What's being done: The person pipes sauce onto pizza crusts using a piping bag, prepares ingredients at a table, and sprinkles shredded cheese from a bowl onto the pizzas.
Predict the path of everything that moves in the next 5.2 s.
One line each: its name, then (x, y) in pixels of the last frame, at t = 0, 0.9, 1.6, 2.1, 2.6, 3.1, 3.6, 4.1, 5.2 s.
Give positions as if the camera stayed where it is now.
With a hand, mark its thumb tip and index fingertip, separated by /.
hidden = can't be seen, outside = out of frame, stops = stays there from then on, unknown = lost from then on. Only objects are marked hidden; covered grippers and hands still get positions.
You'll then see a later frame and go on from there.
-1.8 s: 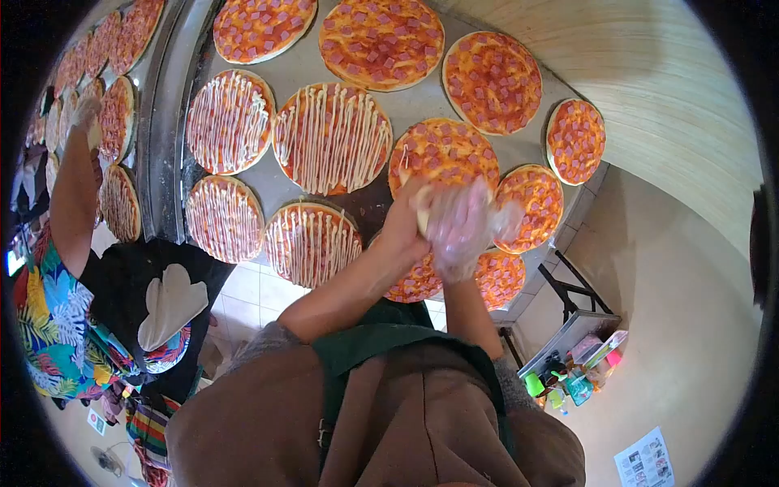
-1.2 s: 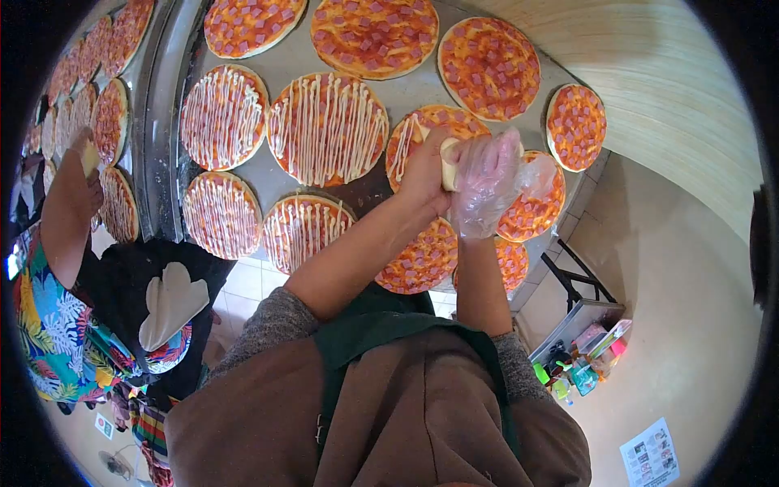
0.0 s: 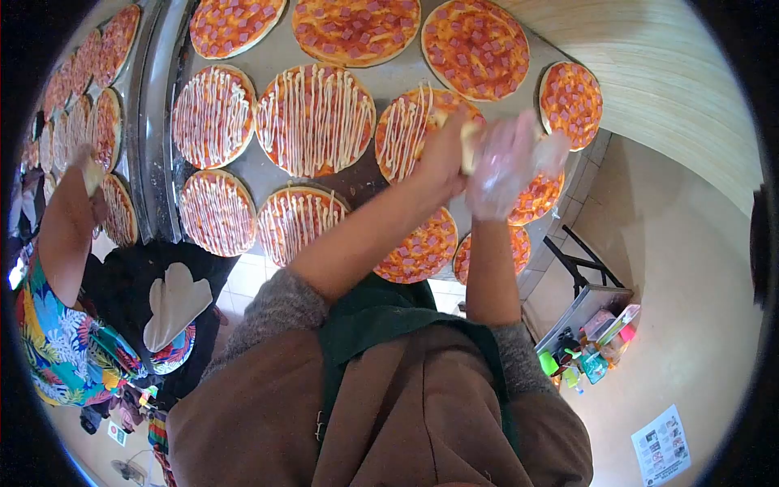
clear plastic piping bag with white sauce: (470, 146) (476, 187) (502, 160) (510, 164) (498, 215) (501, 226) (527, 189) (493, 254) (398, 273)
left hand: (462, 120)/(475, 133) (472, 161)/(479, 170) (497, 130)/(505, 142) (509, 137)/(517, 149) (492, 185)/(499, 197) (497, 188)/(506, 198) (531, 166)/(538, 176) (494, 221)/(505, 232) (394, 262)/(407, 263)
right hand: (517, 128)/(500, 142) (503, 185)/(508, 163) (562, 142)/(543, 166) (556, 155)/(543, 165) (546, 198)/(532, 195) (541, 198)/(536, 193) (563, 184)/(550, 191) (537, 251)/(522, 260) (394, 280)/(406, 268)

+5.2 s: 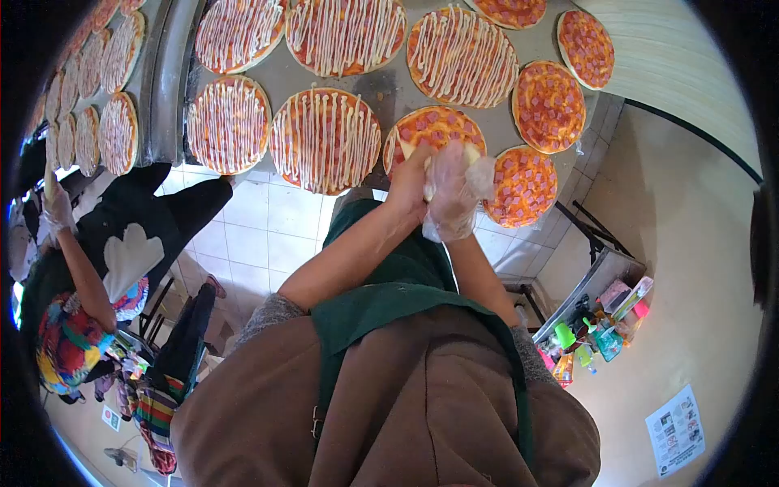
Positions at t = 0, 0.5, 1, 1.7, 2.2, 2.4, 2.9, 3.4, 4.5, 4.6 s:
clear plastic piping bag with white sauce: (431, 170) (441, 190) (446, 198) (467, 178) (456, 236) (484, 155) (483, 197) (473, 235) (495, 225) (503, 213)
left hand: (426, 159)/(441, 162) (439, 167)/(455, 174) (449, 163)/(462, 169) (469, 158)/(475, 164) (459, 205)/(465, 210) (482, 154)/(485, 161) (478, 184)/(479, 191) (477, 218)/(476, 217) (495, 203)/(494, 212) (505, 200)/(502, 208)
right hand: (426, 182)/(444, 156) (454, 175)/(448, 183) (445, 198)/(462, 173) (473, 170)/(477, 164) (464, 218)/(477, 202) (482, 162)/(501, 137) (491, 194)/(503, 175) (486, 225)/(492, 212) (503, 215)/(517, 201) (508, 214)/(520, 199)

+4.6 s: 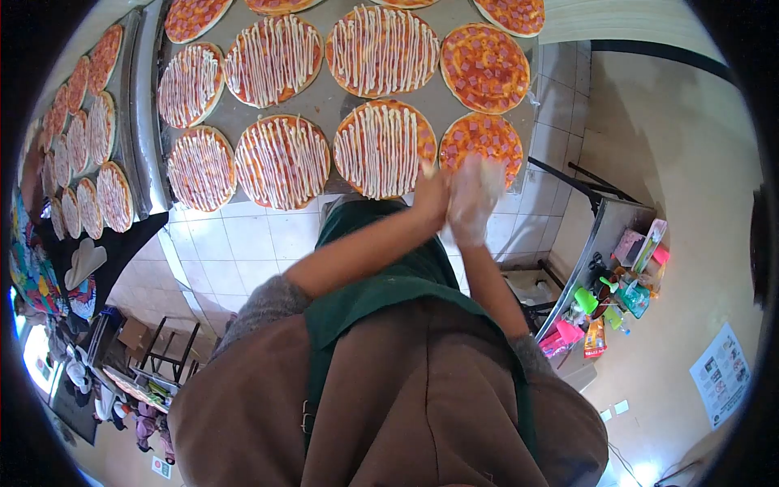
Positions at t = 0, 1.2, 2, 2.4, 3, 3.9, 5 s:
clear plastic piping bag with white sauce: (453, 183) (487, 178) (494, 49) (497, 64) (507, 47) (519, 85) (541, 47)
left hand: (453, 169)/(456, 179) (479, 162)/(488, 163) (477, 39)/(493, 45) (482, 56)/(496, 62) (495, 37)/(506, 46) (506, 71)/(518, 76) (527, 43)/(536, 53)
right hand: (453, 181)/(461, 163) (487, 172)/(478, 173) (527, 30)/(521, 53) (527, 48)/(524, 67) (534, 32)/(531, 46) (533, 68)/(530, 78) (556, 39)/(551, 47)

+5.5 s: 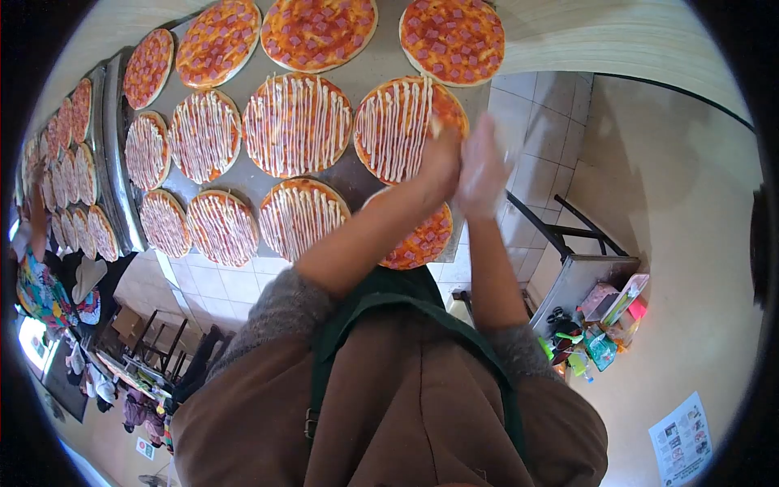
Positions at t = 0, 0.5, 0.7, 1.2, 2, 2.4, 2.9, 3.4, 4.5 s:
clear plastic piping bag with white sauce: (464, 144) (458, 199) (475, 134) (482, 154) (486, 185) (496, 177) (400, 264) (380, 268) (392, 276)
left hand: (454, 131)/(464, 142) (451, 174)/(461, 177) (466, 121)/(480, 131) (469, 147)/(477, 152) (476, 162)/(485, 174) (485, 158)/(493, 167) (396, 237)/(408, 246) (373, 247)/(391, 245) (383, 256)/(400, 253)
right hand: (469, 128)/(468, 126) (478, 183)/(473, 181) (483, 141)/(483, 138) (494, 145)/(494, 152) (502, 170)/(495, 176) (519, 167)/(504, 179) (423, 272)/(408, 286) (378, 275)/(383, 265) (391, 282)/(393, 267)

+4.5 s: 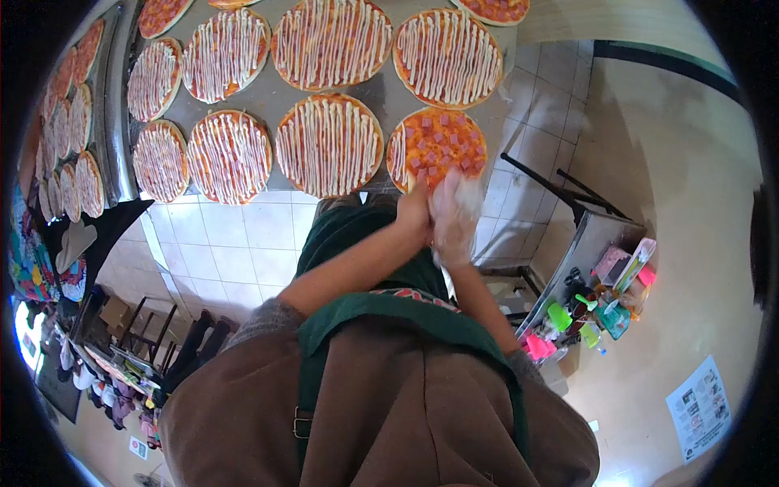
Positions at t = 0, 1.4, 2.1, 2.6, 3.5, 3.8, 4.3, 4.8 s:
clear plastic piping bag with white sauce: (436, 191) (457, 171) (468, 170) (475, 150) (486, 156) (462, 216) (560, 334) (619, 377)
left hand: (425, 170)/(441, 170) (444, 154)/(458, 160) (452, 147)/(467, 153) (459, 140)/(472, 148) (472, 146)/(481, 148) (457, 204)/(467, 203) (504, 222)/(502, 238) (545, 219)/(542, 228)
right hand: (437, 195)/(442, 174) (459, 173)/(470, 154) (468, 172)/(488, 147) (477, 158)/(486, 142) (486, 161)/(501, 144) (468, 212)/(468, 208) (568, 344)/(566, 332) (624, 387)/(615, 380)

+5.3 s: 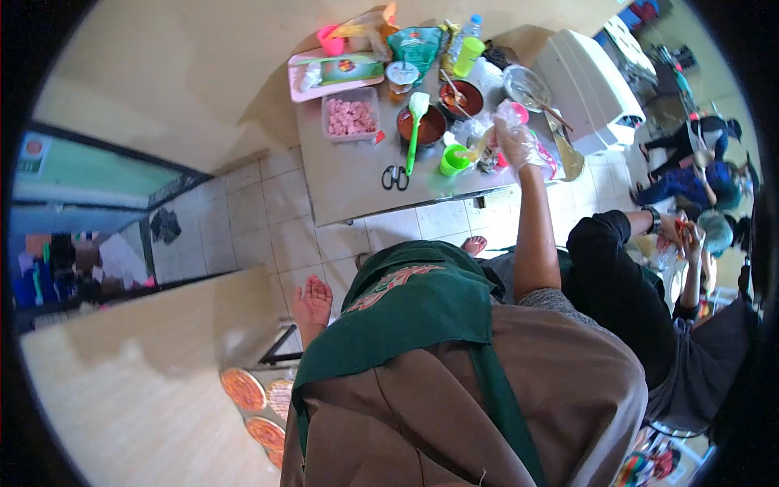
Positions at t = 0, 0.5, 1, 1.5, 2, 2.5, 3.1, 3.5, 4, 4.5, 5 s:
clear plastic piping bag with white sauce: (486, 140) (453, 140) (456, 148) (349, 155) (334, 152) (313, 150) (322, 169) (326, 163) (327, 175) (322, 170) (324, 176)
short green plastic cup: (455, 159) (447, 157) (443, 157) (341, 155) (309, 146) stops
left hand: (297, 286)/(308, 279) (273, 183)/(285, 183) (283, 187)/(295, 188) (290, 179)/(303, 180) (303, 158)/(310, 159) (293, 147)/(299, 149) (315, 168)/(313, 167) (316, 168)/(311, 164) (305, 185)/(306, 164) (306, 173)/(306, 168) (299, 178)/(298, 157)
right hand: (493, 118)/(494, 131) (457, 149)/(462, 137) (457, 152)/(459, 148) (348, 153)/(351, 150) (332, 147)/(338, 146) (345, 140)/(349, 136) (324, 163)/(328, 166) (343, 155)/(349, 151) (363, 164)/(355, 159) (348, 156)/(343, 157) (364, 169)/(348, 156)

